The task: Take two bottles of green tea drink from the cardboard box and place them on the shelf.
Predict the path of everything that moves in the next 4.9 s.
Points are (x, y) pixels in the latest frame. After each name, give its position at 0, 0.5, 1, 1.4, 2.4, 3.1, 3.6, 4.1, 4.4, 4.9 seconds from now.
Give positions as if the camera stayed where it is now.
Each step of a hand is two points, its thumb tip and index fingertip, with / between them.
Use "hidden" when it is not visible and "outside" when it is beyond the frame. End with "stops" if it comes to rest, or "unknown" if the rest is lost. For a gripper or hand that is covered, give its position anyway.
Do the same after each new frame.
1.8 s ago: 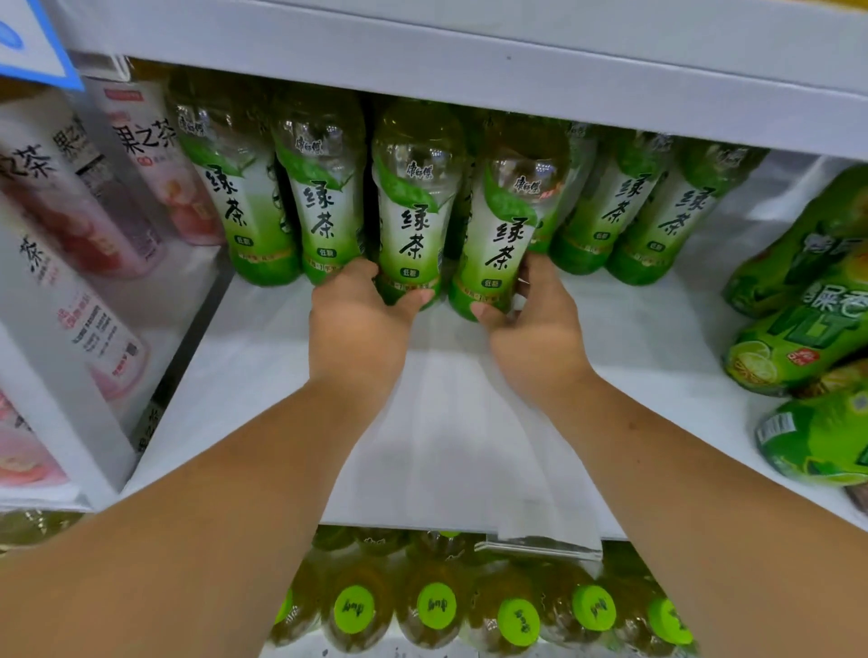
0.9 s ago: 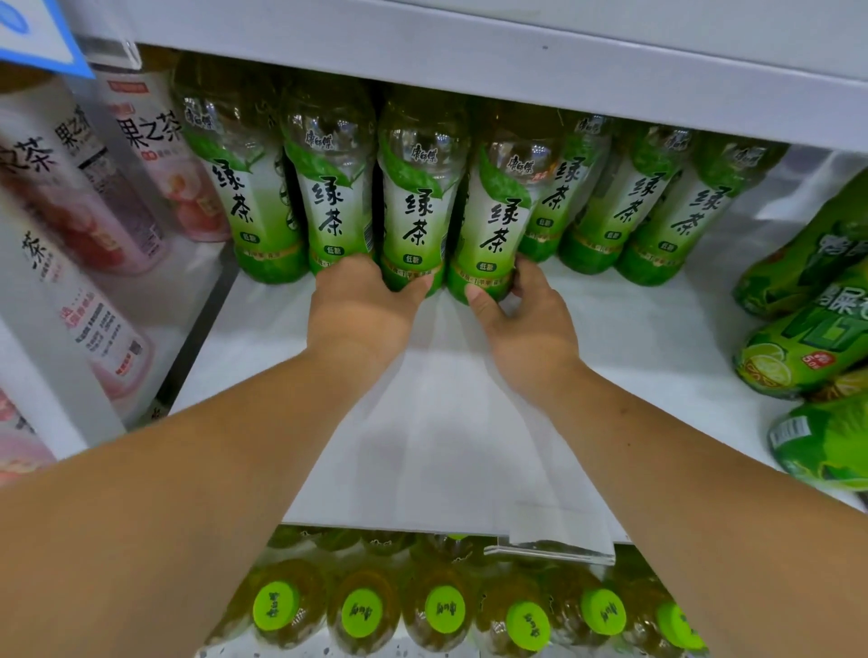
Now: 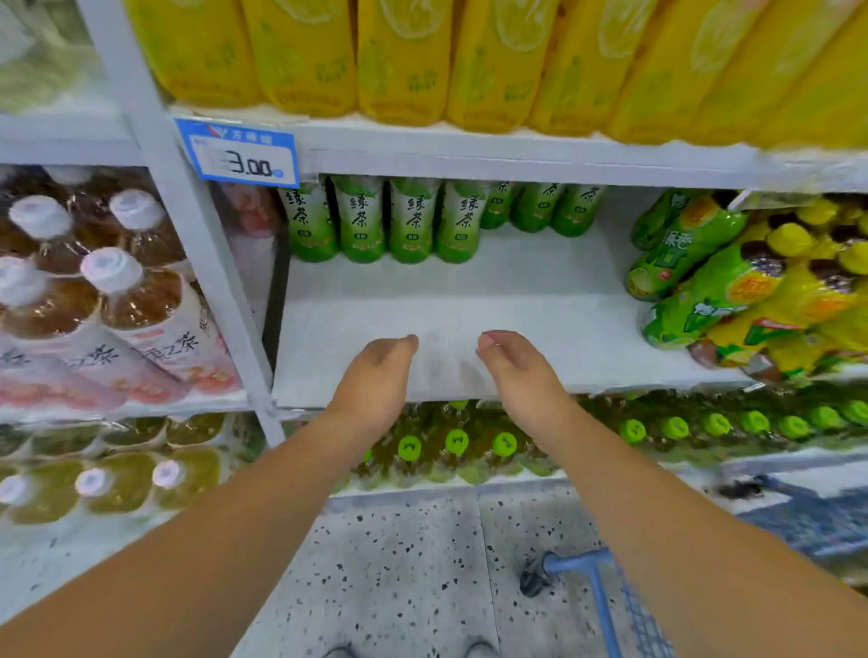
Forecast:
left hand: (409, 336)/(406, 344) (433, 496)/(424, 474) outside outside outside outside outside outside outside outside
right hand: (481, 337)/(479, 332) (569, 541)/(558, 504) outside outside outside outside outside outside outside outside

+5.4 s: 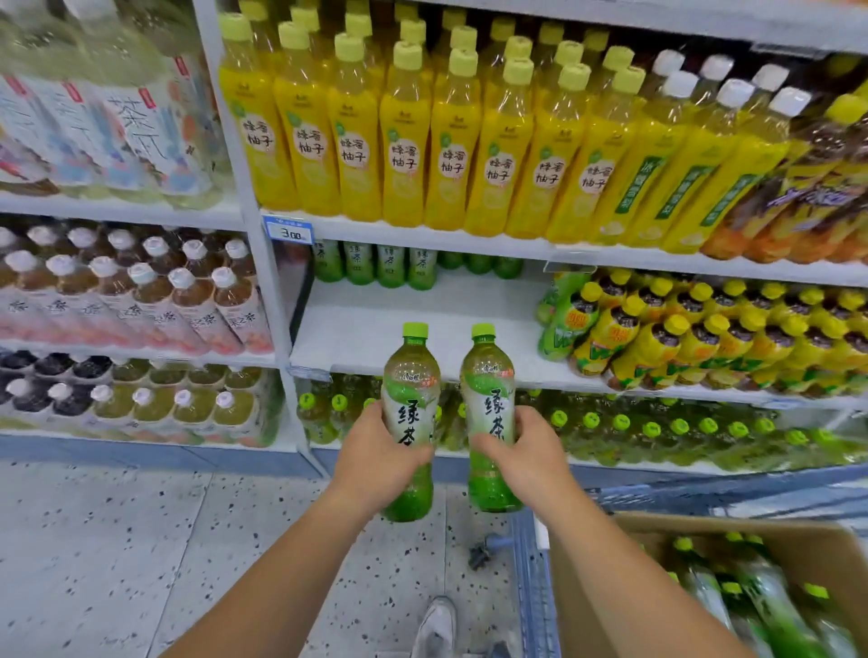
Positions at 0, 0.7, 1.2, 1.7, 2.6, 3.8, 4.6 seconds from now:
green tea bottle: (410, 421) (436, 337) (447, 300) (450, 292) (457, 256) (456, 253) (456, 267)
green tea bottle: (490, 417) (491, 339) (499, 313) (505, 306) (494, 260) (492, 257) (487, 271)
left hand: (433, 449)/(409, 417) (446, 357)/(429, 337) (460, 326)/(444, 294) (449, 335)/(440, 314) (459, 291)/(443, 295) (455, 284)/(442, 295) (427, 335)/(424, 337)
right hand: (471, 436)/(491, 420) (478, 351)/(493, 341) (475, 335)/(496, 318) (484, 344)/(496, 328) (483, 294)/(490, 279) (478, 286)/(487, 277) (478, 353)/(486, 345)

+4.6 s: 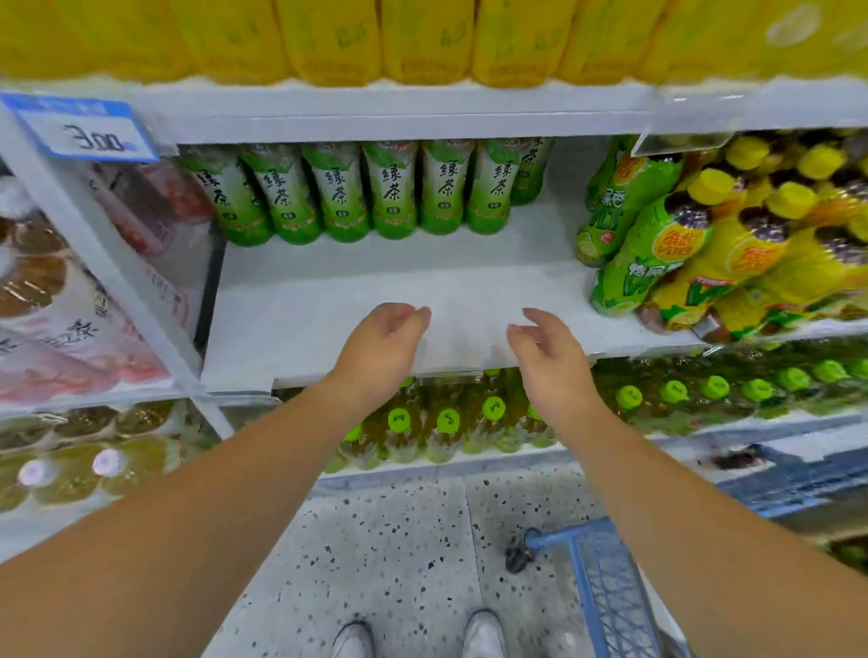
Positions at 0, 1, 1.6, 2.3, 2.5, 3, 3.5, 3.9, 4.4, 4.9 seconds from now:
green tea bottle: hidden outside outside outside outside (864, 632) (864, 627) outside outside outside
left hand: (423, 307)/(417, 310) outside outside outside outside/(850, 645) outside/(854, 591) outside/(815, 555) outside outside outside
right hand: (511, 324)/(518, 308) outside outside outside outside outside outside outside outside outside

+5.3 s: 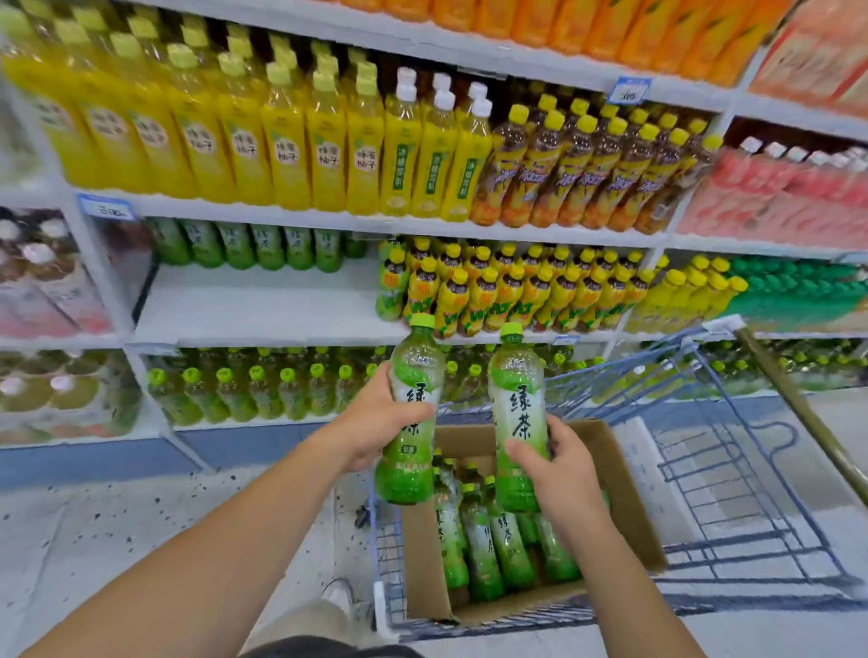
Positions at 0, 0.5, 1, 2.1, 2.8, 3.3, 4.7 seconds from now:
green tea bottle: (412, 410) (270, 332) (207, 283) (291, 271) (300, 257) (301, 256) (236, 263)
green tea bottle: (517, 417) (359, 332) (296, 291) (350, 283) (359, 256) (365, 245) (361, 253)
left hand: (435, 413)/(419, 371) (295, 334)/(275, 290) (226, 287)/(219, 261) (307, 286)/(293, 258) (305, 292)/(295, 269) (305, 291)/(297, 270) (237, 300)/(234, 285)
right hand: (500, 437)/(511, 411) (340, 356)/(358, 331) (280, 309)/(292, 295) (332, 302)/(353, 284) (342, 283)/(358, 273) (355, 267)/(367, 258) (231, 291)/(231, 275)

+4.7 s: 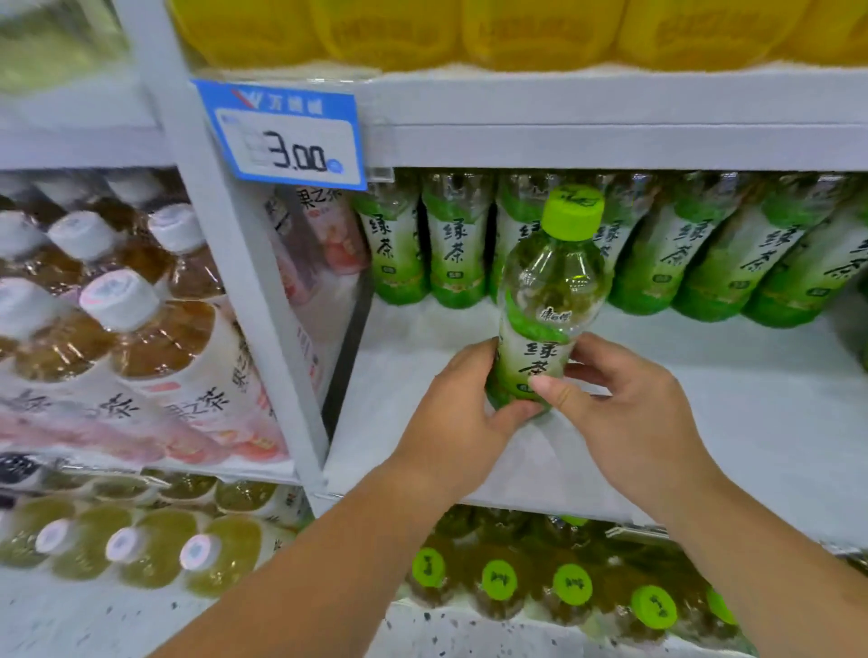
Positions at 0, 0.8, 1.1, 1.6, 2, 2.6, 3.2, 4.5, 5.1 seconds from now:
green tea bottle: (545, 305) (382, 265) (380, 266) (377, 264) (383, 277) stops
left hand: (539, 401)/(527, 359) (411, 342)/(381, 304) (411, 332)/(378, 296) (407, 333)/(374, 308) (401, 356)/(373, 336) outside/(459, 635) unknown
right hand: (534, 380)/(535, 336) (394, 313)/(401, 292) (392, 312)/(401, 290) (390, 314)/(393, 292) (453, 345)/(464, 342) outside unknown

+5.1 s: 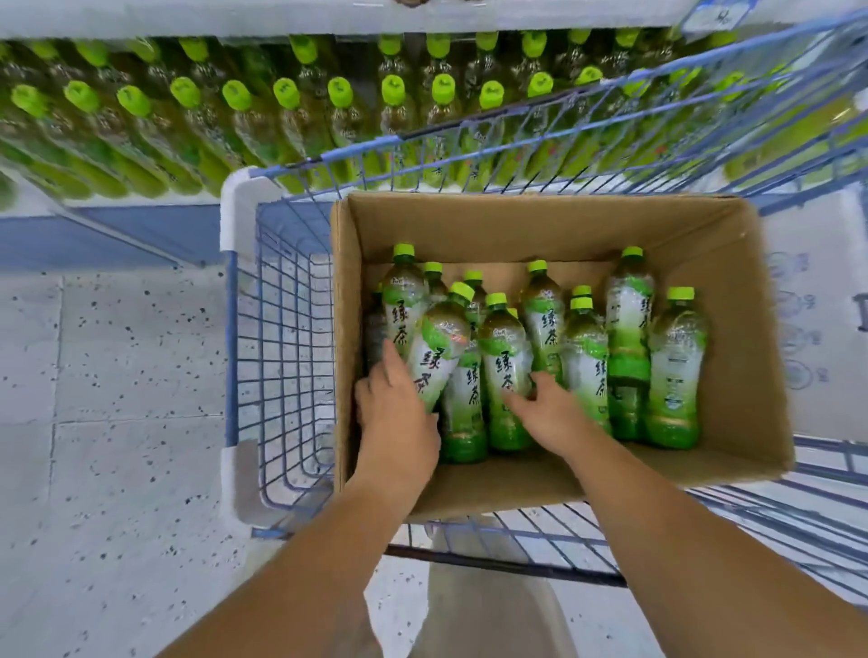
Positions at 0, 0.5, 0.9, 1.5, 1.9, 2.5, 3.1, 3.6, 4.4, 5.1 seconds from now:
green tea bottle: (431, 355) (429, 354) (425, 366) (93, 318) outside outside outside outside outside outside
green tea bottle: (505, 373) (507, 370) (531, 381) (384, 339) outside outside outside outside outside outside
left hand: (431, 413)/(385, 339) (460, 368)/(407, 356) (458, 383)/(412, 360) (123, 364)/(80, 297) unknown
right hand: (501, 387)/(529, 372) (487, 393)/(514, 384) (512, 411)/(541, 384) (310, 390)/(367, 360) outside outside outside outside outside outside

